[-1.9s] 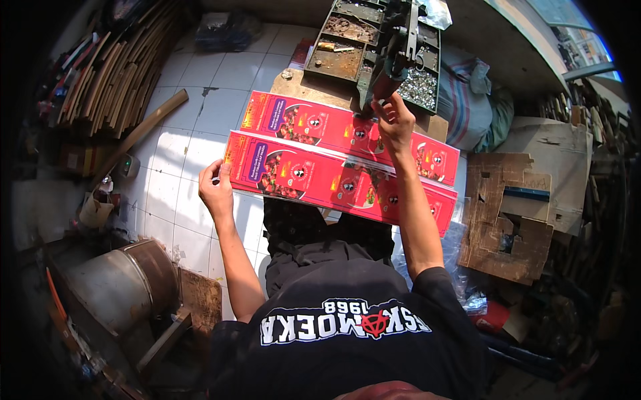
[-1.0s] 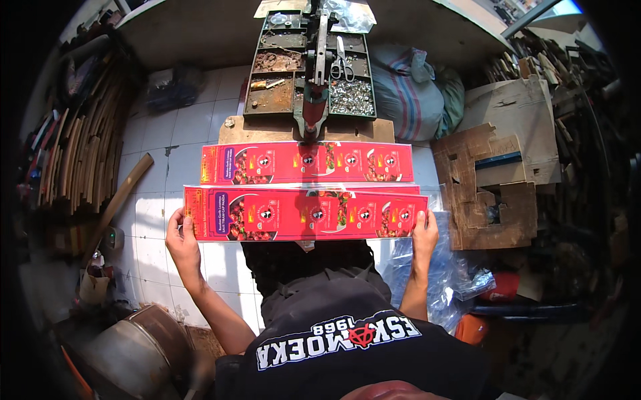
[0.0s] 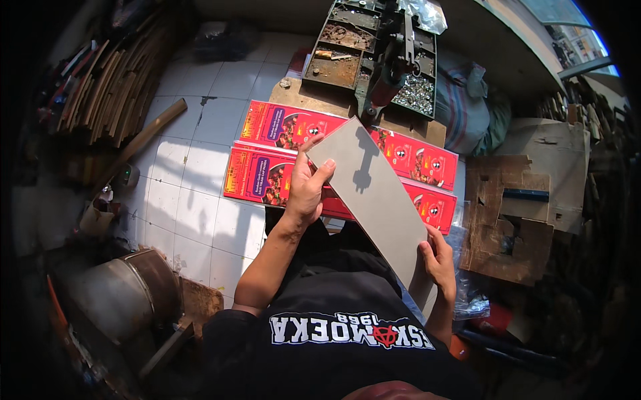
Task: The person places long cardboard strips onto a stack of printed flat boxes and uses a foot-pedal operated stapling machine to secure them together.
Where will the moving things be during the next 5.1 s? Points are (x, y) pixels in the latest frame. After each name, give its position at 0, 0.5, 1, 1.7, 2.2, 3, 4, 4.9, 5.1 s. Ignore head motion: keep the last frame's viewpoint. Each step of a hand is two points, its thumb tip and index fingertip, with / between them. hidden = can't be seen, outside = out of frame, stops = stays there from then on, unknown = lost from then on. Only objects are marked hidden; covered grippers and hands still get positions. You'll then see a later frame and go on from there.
long red printed cardboard strip with grey back: (381, 205) (392, 204) (392, 199) (392, 192) (392, 193) (392, 195) (370, 204) (371, 209) (371, 210)
left hand: (332, 160)/(322, 135) (370, 177)/(352, 133) (352, 143)/(337, 118) (351, 142)/(337, 116) (351, 142)/(336, 115) (351, 141)/(339, 116) (327, 160)/(318, 137) stops
right hand: (424, 240)/(425, 226) (414, 240)/(402, 250) (418, 230)/(424, 212) (418, 222)/(425, 204) (418, 222)/(425, 204) (417, 224)/(423, 207) (423, 97)/(423, 90) (385, 108)/(389, 98) (376, 111)/(382, 100)

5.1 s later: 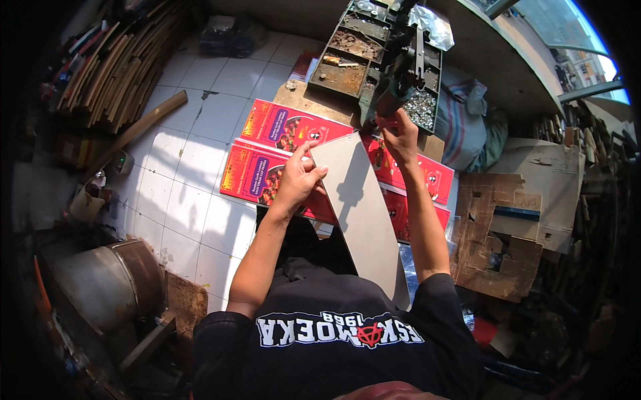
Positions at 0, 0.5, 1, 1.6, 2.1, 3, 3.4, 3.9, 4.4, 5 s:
long red printed cardboard strip with grey back: (365, 218) (365, 216) (391, 212) (394, 202) (396, 200) (395, 202) (394, 202) (394, 203) (397, 210) (392, 219)
left hand: (326, 168)/(318, 143) (328, 167)/(321, 142) (371, 150)/(360, 127) (370, 147)/(362, 121) (370, 147)/(362, 122) (370, 145)/(363, 119) (369, 144)/(362, 118) (370, 147)/(363, 121) (367, 168)/(369, 139) (367, 169)/(308, 110)
right hand: (377, 121)/(383, 111) (387, 138)/(392, 123) (402, 233)/(417, 208) (406, 218)/(421, 195) (407, 218)/(421, 195) (407, 216)/(420, 194) (406, 215)/(420, 194) (406, 216)/(419, 194) (416, 233)/(426, 212) (378, 244)/(365, 227)

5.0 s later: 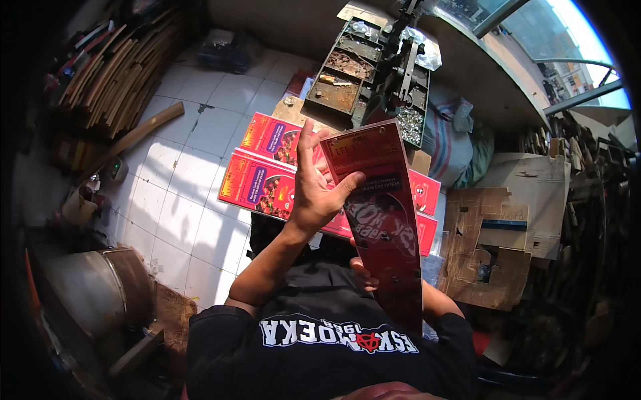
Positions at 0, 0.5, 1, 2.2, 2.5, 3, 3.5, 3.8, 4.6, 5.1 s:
long red printed cardboard strip with grey back: (383, 225) (362, 235) (352, 232) (347, 166) stops
left hand: (362, 175)/(310, 121) (339, 189)/(310, 144) (308, 187)/(287, 158) (240, 166)/(223, 151) (240, 163)/(234, 163) (237, 173)/(231, 171) (236, 168)/(215, 159) (355, 198)/(360, 176) outside (303, 160)/(299, 150)
right hand: (369, 250)/(357, 235) (404, 240)/(380, 251) (426, 296)/(406, 304) (435, 220)/(443, 212) (426, 221)/(425, 216) (426, 227)/(419, 222) (426, 223)/(435, 220) (411, 194)/(421, 184) (320, 214)/(314, 197) (407, 130)/(409, 121)

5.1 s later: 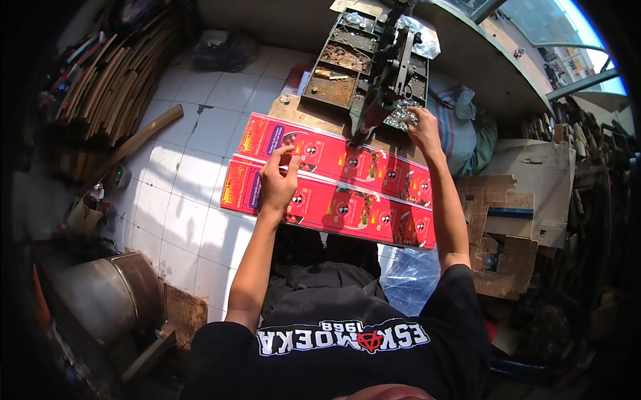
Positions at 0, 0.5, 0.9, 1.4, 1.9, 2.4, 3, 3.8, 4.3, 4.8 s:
right hand: (407, 122)/(408, 112) (408, 119)/(403, 112) (410, 116)/(406, 111) (421, 106)/(422, 103) (423, 107)/(418, 104) (419, 110)/(418, 102) (419, 110)/(419, 102) (425, 103)/(421, 105) (417, 107)/(414, 110) (386, 129)/(383, 128)

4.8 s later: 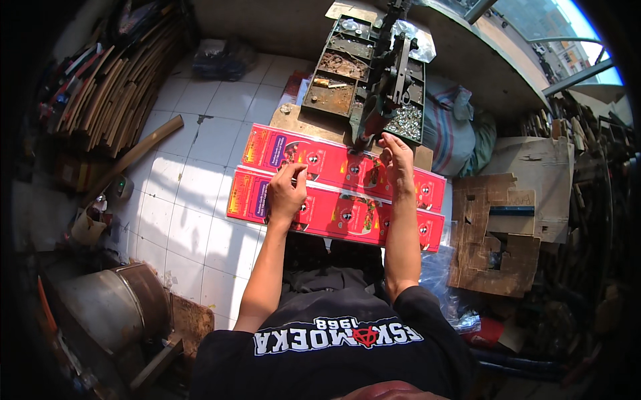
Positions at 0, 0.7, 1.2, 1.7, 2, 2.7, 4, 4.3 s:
long red printed cardboard strip with grey back: (339, 214) (339, 214) (339, 214) (344, 215) (345, 215) (345, 220) (362, 233) (394, 226)
left hand: (303, 171)/(303, 167) (304, 171)/(304, 167) (276, 173)/(275, 164) (228, 200)/(224, 193) (227, 197)/(224, 192) (211, 200)/(209, 184) (301, 191)/(297, 154) (306, 198)/(326, 151)
right hand: (386, 135)/(383, 134) (368, 138)/(368, 136) (411, 178)/(412, 175) (433, 234)/(442, 231) (435, 233)/(442, 232) (440, 232)/(445, 232) (402, 254)/(402, 247) (393, 249)/(389, 263)

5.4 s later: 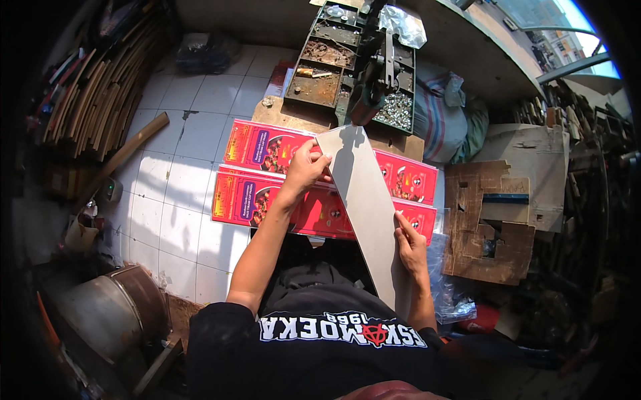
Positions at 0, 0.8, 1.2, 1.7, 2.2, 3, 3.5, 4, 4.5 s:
long red printed cardboard strip with grey back: (373, 215) (374, 211) (371, 210) (372, 211) (367, 215) (336, 223) stops
left hand: (331, 155)/(329, 145) (331, 157)/(329, 143) (331, 156)/(318, 131) (331, 157)/(320, 132) (319, 162)/(305, 138) (281, 176)/(265, 154) stops
right hand: (398, 231)/(399, 212) (397, 228)/(399, 211) (397, 227)/(398, 210) (397, 227)/(398, 211) (408, 222)/(400, 212) (381, 165)/(376, 151) (390, 144)/(388, 129) (394, 114)/(397, 103) (361, 125)/(381, 99)

